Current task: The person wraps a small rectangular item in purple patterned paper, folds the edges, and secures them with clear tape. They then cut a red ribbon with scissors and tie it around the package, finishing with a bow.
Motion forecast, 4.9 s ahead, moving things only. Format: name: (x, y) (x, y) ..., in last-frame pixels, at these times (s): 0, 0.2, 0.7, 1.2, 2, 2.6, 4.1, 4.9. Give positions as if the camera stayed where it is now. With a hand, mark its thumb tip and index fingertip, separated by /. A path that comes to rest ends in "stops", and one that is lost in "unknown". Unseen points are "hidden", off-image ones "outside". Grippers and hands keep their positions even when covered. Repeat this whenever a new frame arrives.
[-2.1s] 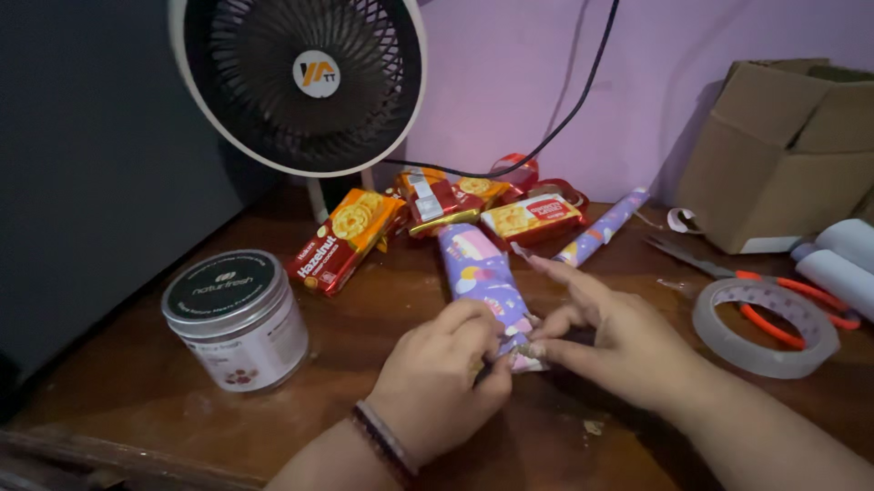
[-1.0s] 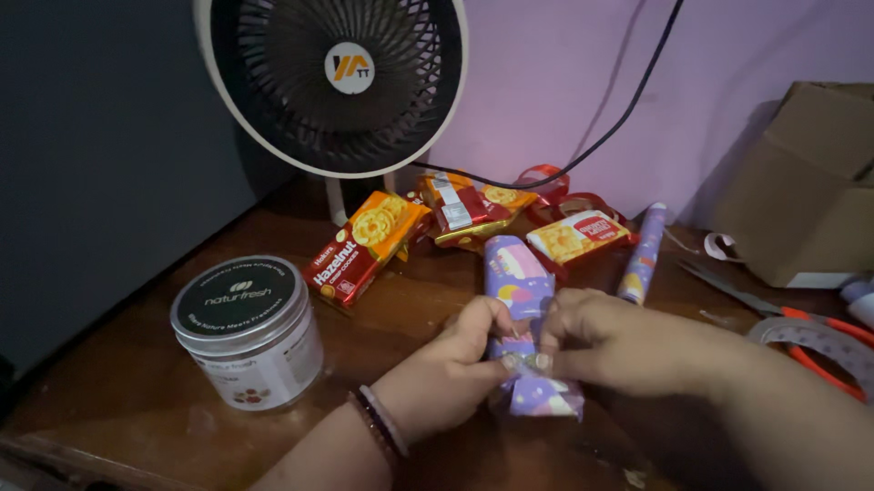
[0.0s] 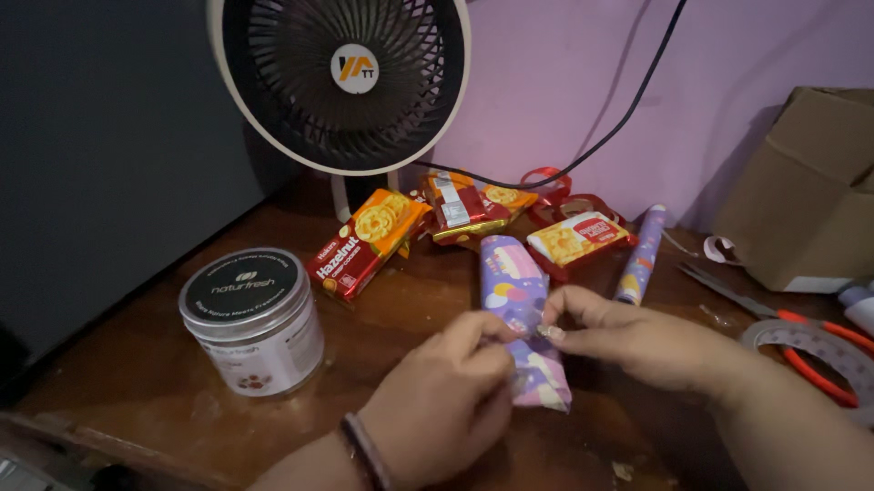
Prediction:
package wrapped in purple patterned paper: (523, 321) (522, 320) (522, 319) (516, 321) (514, 320) (517, 318) (533, 270) (544, 285)
left hand: (506, 397)/(502, 378) (506, 375)/(491, 367) (492, 393)/(495, 385) (494, 382)/(505, 365) (500, 374)/(489, 336) (493, 390)/(498, 376) (527, 323)/(486, 230) (529, 310)/(506, 225)
right hand: (557, 340)/(544, 334) (543, 372)/(536, 317) (547, 379)/(538, 306) (548, 369)/(535, 329) (528, 376)/(541, 359) (536, 370)/(578, 336) (556, 329)/(562, 254) (580, 296)/(576, 256)

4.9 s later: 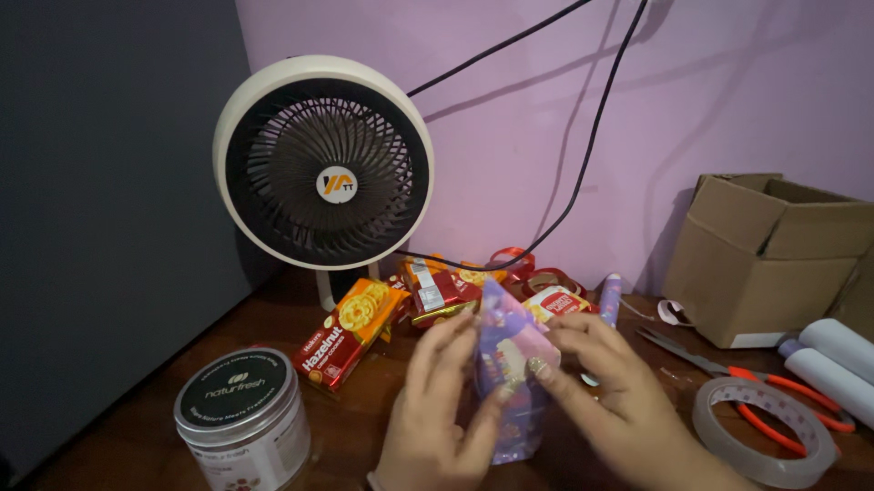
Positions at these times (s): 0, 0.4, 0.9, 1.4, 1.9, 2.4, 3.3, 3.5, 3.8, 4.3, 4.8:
package wrapped in purple patterned paper: (511, 371) (515, 382) (520, 381) (523, 388) (526, 385) (513, 380) (527, 390) (529, 390) (529, 394) (519, 391) (546, 409)
left hand: (500, 396)/(471, 323) (506, 368)/(497, 343) (519, 374)/(504, 351) (523, 366)/(511, 365) (519, 368)/(510, 343) (501, 369)/(480, 309) (515, 369)/(511, 344) (518, 372)/(511, 338) (521, 388)/(500, 366) (484, 340)/(507, 308) (528, 340)/(512, 322)
right hand: (544, 378)/(536, 342) (542, 359)/(526, 352) (556, 344)/(549, 332) (552, 353)/(534, 353) (550, 349)/(532, 341) (536, 361)/(527, 327) (554, 344)/(545, 340) (534, 359)/(536, 338) (543, 372)/(530, 352) (554, 350)/(553, 346) (582, 334)/(579, 330)

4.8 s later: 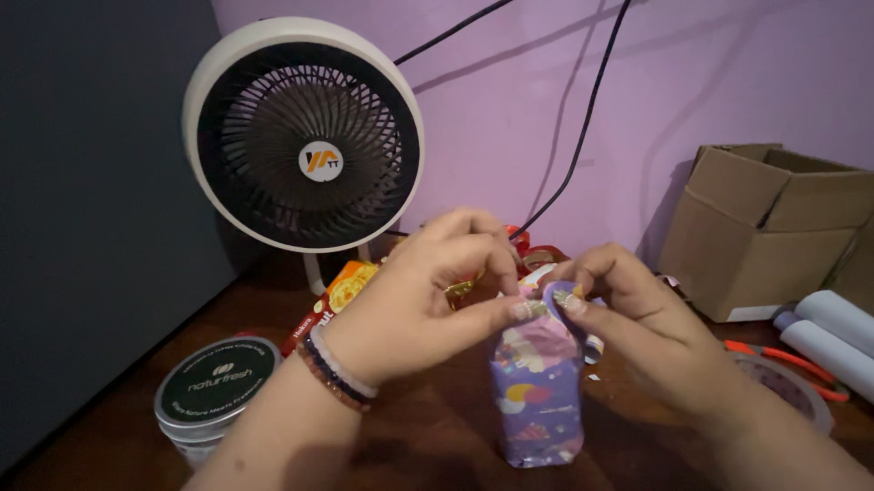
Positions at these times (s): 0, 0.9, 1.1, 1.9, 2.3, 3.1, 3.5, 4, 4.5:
package wrapped in purple patterned paper: (538, 382) (543, 390) (543, 390) (556, 393) (553, 382) (550, 400) (551, 408) (532, 382) (532, 382)
left hand: (518, 311)/(502, 292) (542, 328)/(572, 261) (543, 335)/(545, 304) (533, 311)/(544, 288) (508, 286)/(514, 279) (539, 383)/(529, 373) (540, 376)/(534, 363) (528, 373)/(520, 346) (525, 366)/(514, 335)
right hand: (575, 304)/(572, 300) (589, 323)/(575, 297) (589, 322)/(572, 290) (591, 368)/(589, 342) (600, 370)/(592, 345) (593, 321)/(595, 309) (572, 358)/(554, 370) (549, 363)/(533, 364) (550, 344)/(530, 330)

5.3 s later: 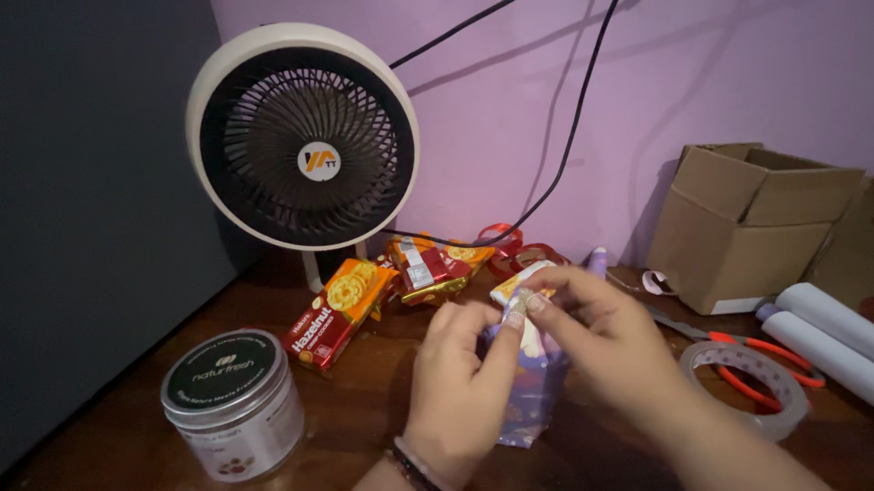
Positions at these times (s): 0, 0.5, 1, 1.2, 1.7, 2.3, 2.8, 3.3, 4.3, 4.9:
package wrapped in purple patterned paper: (529, 374) (523, 375) (526, 377) (499, 344) (487, 351) (520, 365) (546, 349) (550, 388) (578, 387) (600, 372)
roll of clear tape: (744, 389) (744, 389) (744, 389) (744, 389) (744, 389) (744, 389) (744, 389) (744, 389) (754, 407) (643, 332)
left hand: (511, 328)/(501, 328) (507, 308)/(512, 298) (531, 381)/(511, 311) (487, 309)/(479, 292) (476, 313)/(467, 309) (503, 319)/(499, 311) (505, 392)/(516, 323) (511, 418)/(502, 384) (539, 434)/(535, 372) (534, 329)/(534, 320)
right hand: (540, 313)/(526, 291) (522, 383)/(518, 304) (554, 305)/(528, 300) (537, 329)/(527, 298) (522, 338)/(523, 284) (534, 323)/(522, 294) (556, 379)/(542, 324) (577, 439)/(539, 389) (661, 384)/(705, 379) (658, 325)/(625, 311)

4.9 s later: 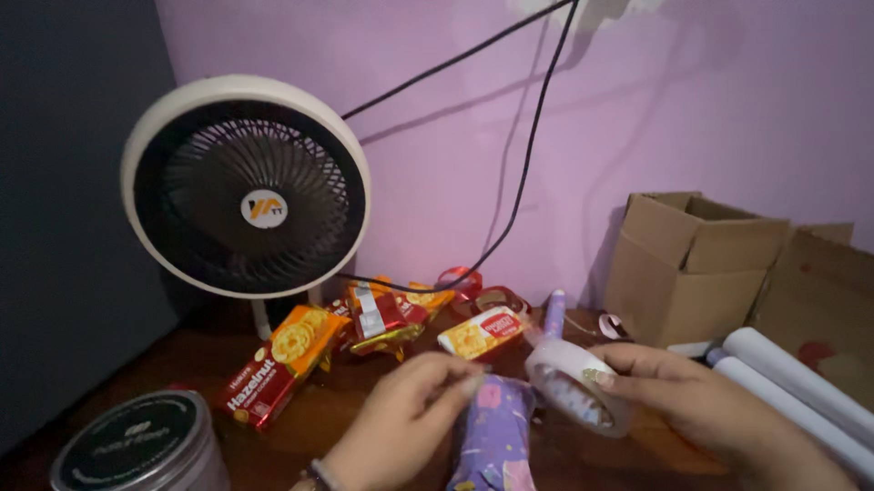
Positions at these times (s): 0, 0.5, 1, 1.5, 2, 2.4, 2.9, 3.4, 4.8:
roll of clear tape: (579, 389) (542, 355) (593, 420) (599, 427) (589, 408) (577, 413) (572, 421) (601, 426) (560, 423)
orange-handled scissors: (633, 399) (633, 399) (633, 399) (633, 399) (633, 399) (633, 399) (633, 399) (633, 399) (676, 406)
left hand: (475, 386)/(478, 376) (508, 299)/(507, 307) (575, 301)/(581, 300) (587, 305)/(570, 255) (606, 374)/(599, 351) (589, 346)/(597, 364) (570, 343)/(579, 357) (588, 355)/(566, 312) (566, 376)/(579, 337)
right hand: (600, 377)/(571, 361) (560, 386)/(547, 377) (567, 362)/(576, 348) (582, 367)/(610, 391) (598, 352)/(590, 353) (600, 341)/(600, 338) (588, 342)/(593, 334) (593, 332)/(588, 337) (680, 422)/(713, 423)

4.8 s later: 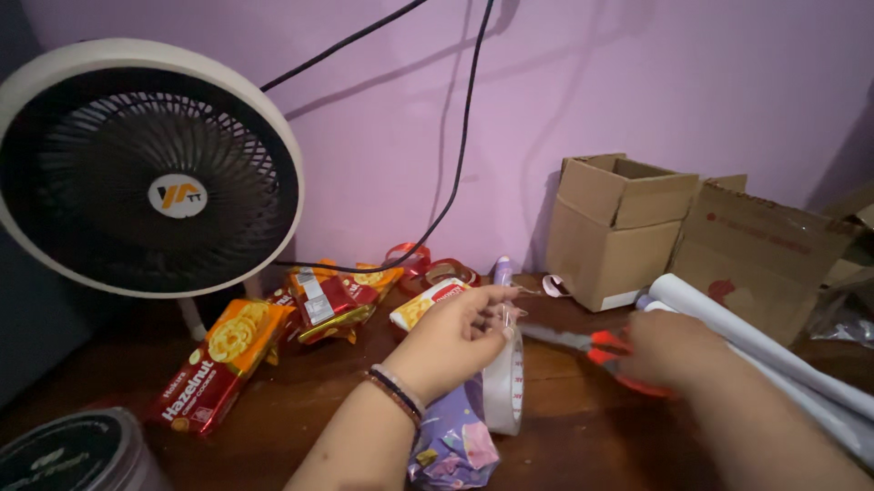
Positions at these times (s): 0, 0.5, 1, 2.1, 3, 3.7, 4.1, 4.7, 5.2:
roll of clear tape: (503, 379) (496, 377) (508, 386) (510, 391) (513, 392) (503, 384) (499, 374) (563, 372) (596, 389)
orange-handled scissors: (608, 348) (627, 344) (608, 353) (602, 346) (683, 339) (622, 362) stops
left hand: (508, 334)/(518, 296) (496, 335)/(506, 300) (511, 356)/(517, 308) (518, 360)/(528, 299) (530, 370)/(519, 279) (513, 350)/(496, 268) (492, 325)/(479, 264) (497, 323)/(486, 273) (464, 268)/(447, 229)
right hand: (613, 362)/(640, 359) (630, 375)/(650, 348) (604, 378)/(630, 360) (594, 377)/(623, 343) (676, 360)/(678, 333) (503, 422)/(500, 399) (494, 414)/(497, 396) (541, 393)/(568, 385) (558, 433)/(596, 419)

